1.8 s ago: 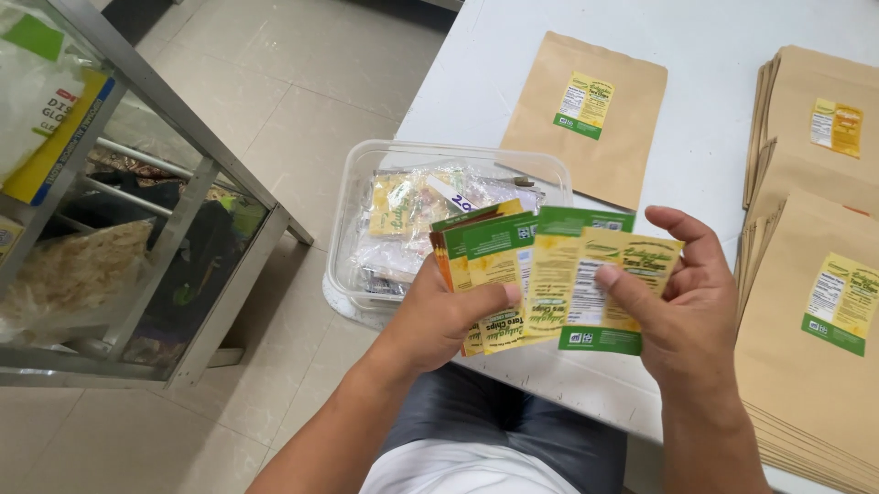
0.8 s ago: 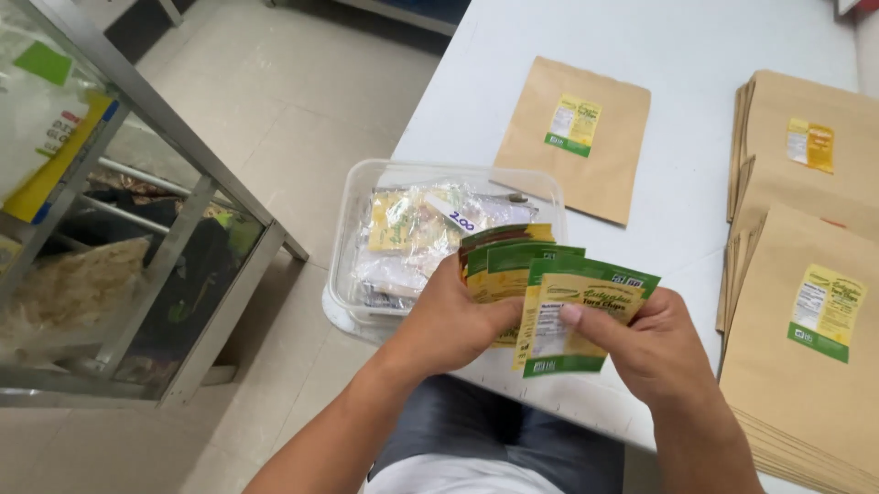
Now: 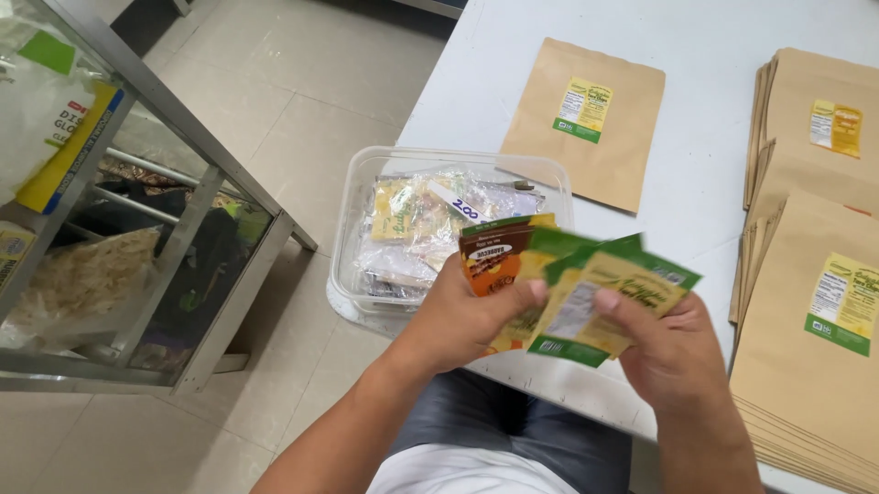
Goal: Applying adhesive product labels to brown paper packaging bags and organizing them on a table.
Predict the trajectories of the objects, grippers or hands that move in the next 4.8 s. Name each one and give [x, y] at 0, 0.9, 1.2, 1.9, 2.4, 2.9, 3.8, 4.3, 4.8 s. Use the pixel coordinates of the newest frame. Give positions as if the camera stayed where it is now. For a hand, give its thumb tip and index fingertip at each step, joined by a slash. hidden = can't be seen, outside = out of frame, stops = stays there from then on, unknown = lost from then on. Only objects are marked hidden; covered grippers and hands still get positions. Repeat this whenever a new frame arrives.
stack of colorful product labels: [574, 291] [578, 292] [580, 293] [587, 290] [590, 297] [597, 286] [594, 282] [596, 282] [623, 278]
left hand: [538, 289]/[550, 270] [524, 285]/[540, 265] [538, 296]/[543, 269] [530, 302]/[543, 282] [546, 311]/[558, 291] [531, 298]/[541, 267] [520, 287]/[531, 259] [518, 283]/[525, 255] [507, 278]/[517, 252]
right hand: [605, 299]/[597, 272] [613, 296]/[608, 266] [615, 296]/[612, 266] [623, 293]/[623, 260] [613, 297]/[606, 268] [641, 288]/[654, 247] [641, 286]/[657, 246] [651, 287]/[664, 252] [697, 284]/[712, 254]

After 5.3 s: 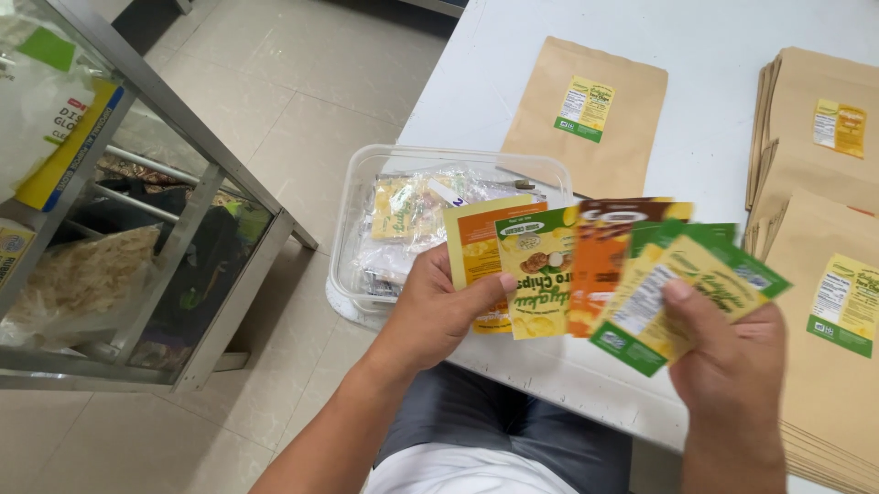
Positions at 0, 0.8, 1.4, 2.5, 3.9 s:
stack of colorful product labels: [607, 277] [687, 343] [646, 351] [655, 312] [496, 259]
clear plastic sleeve marked 200 grams: [450, 198] [450, 198] [526, 240] [525, 267] [495, 270]
left hand: [514, 279]/[524, 255] [619, 343]/[638, 321] [504, 274]/[514, 206] [465, 260]/[472, 251] [486, 276]/[514, 242]
right hand: [669, 290]/[676, 265] [643, 342]/[674, 319] [636, 359]/[638, 344] [715, 304]/[692, 299] [589, 256]/[554, 254]

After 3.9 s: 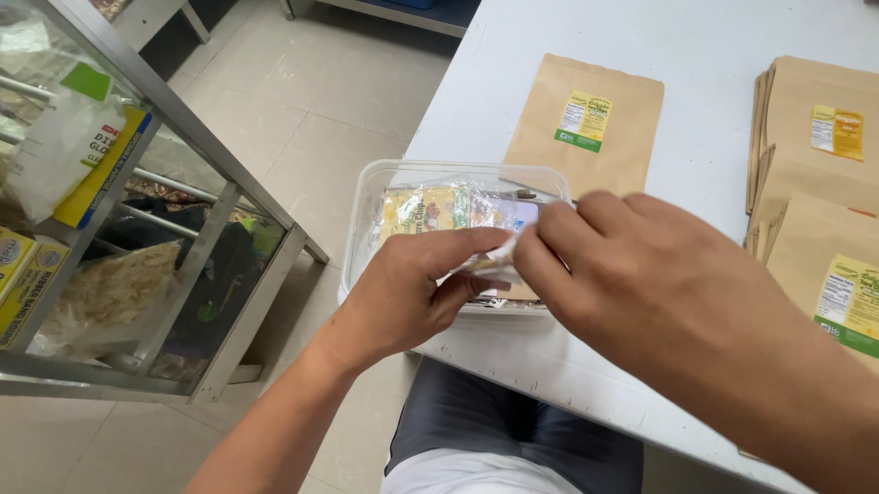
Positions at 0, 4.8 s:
stack of colorful product labels: [494, 258] [738, 335]
clear plastic sleeve marked 200 grams: [488, 261] [738, 329]
left hand: [487, 276]/[512, 243] [471, 339]/[471, 293]

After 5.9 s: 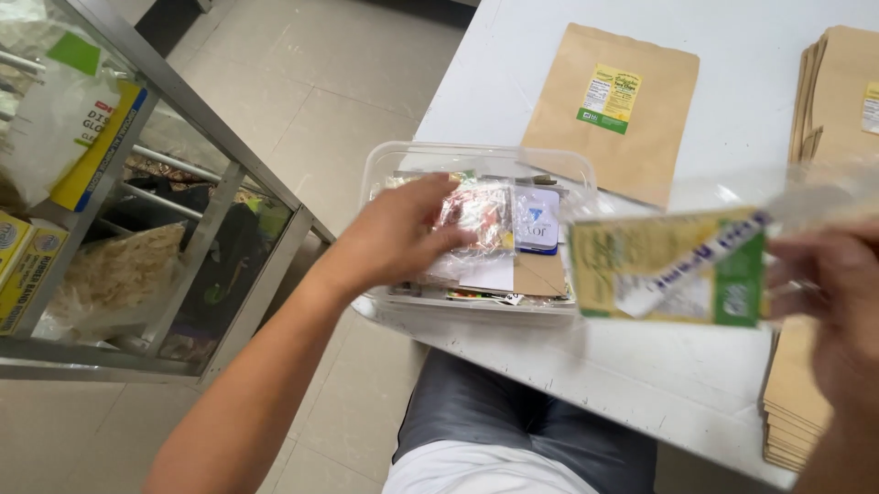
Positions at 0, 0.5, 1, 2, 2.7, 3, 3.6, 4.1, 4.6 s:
stack of colorful product labels: [669, 268] [444, 226] [446, 207] [458, 194] [452, 205] [452, 205] [452, 205] [444, 205] [461, 170]
clear plastic sleeve marked 200 grams: [687, 261] [460, 218] [464, 202] [469, 183] [464, 202] [464, 202] [464, 202] [464, 199] [471, 161]
blue and white stamp pad case: [533, 220] [533, 220] [533, 215] [576, 196] [680, 174] [724, 235] [672, 282] stops
white paper card: hidden hidden hidden [550, 217] [543, 251] [535, 253] [580, 225] [603, 205] [558, 246]
left hand: [472, 235]/[461, 190] [474, 303]/[469, 224] [472, 283]/[470, 201] [444, 231]/[452, 168] [502, 266]/[506, 286] [491, 280]/[488, 295] [545, 247]/[556, 241] [465, 256]/[468, 208] [440, 181]/[421, 202]
right hand: [833, 239]/[799, 242] [523, 238]/[529, 204] [542, 250]/[541, 208] [657, 202]/[630, 179] [754, 201]/[758, 173] [793, 278]/[780, 235] [643, 310]/[705, 250] [654, 247]/[612, 210] [608, 267]/[565, 249]

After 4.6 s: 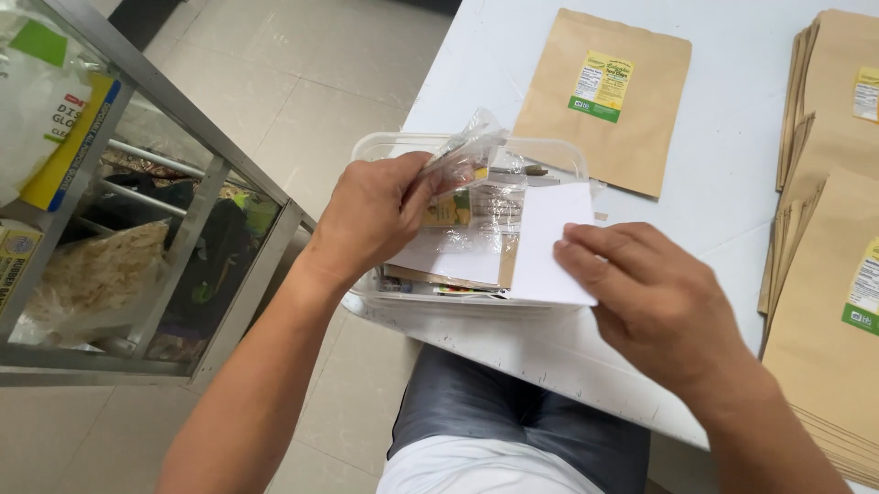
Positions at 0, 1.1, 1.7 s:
white paper card: [552, 244] [490, 220] [491, 218]
left hand: [428, 177]/[408, 200] [431, 179]/[435, 182] [430, 182]/[433, 185]
right hand: [604, 266]/[559, 248] [542, 258]/[533, 227] [485, 248]/[463, 222]

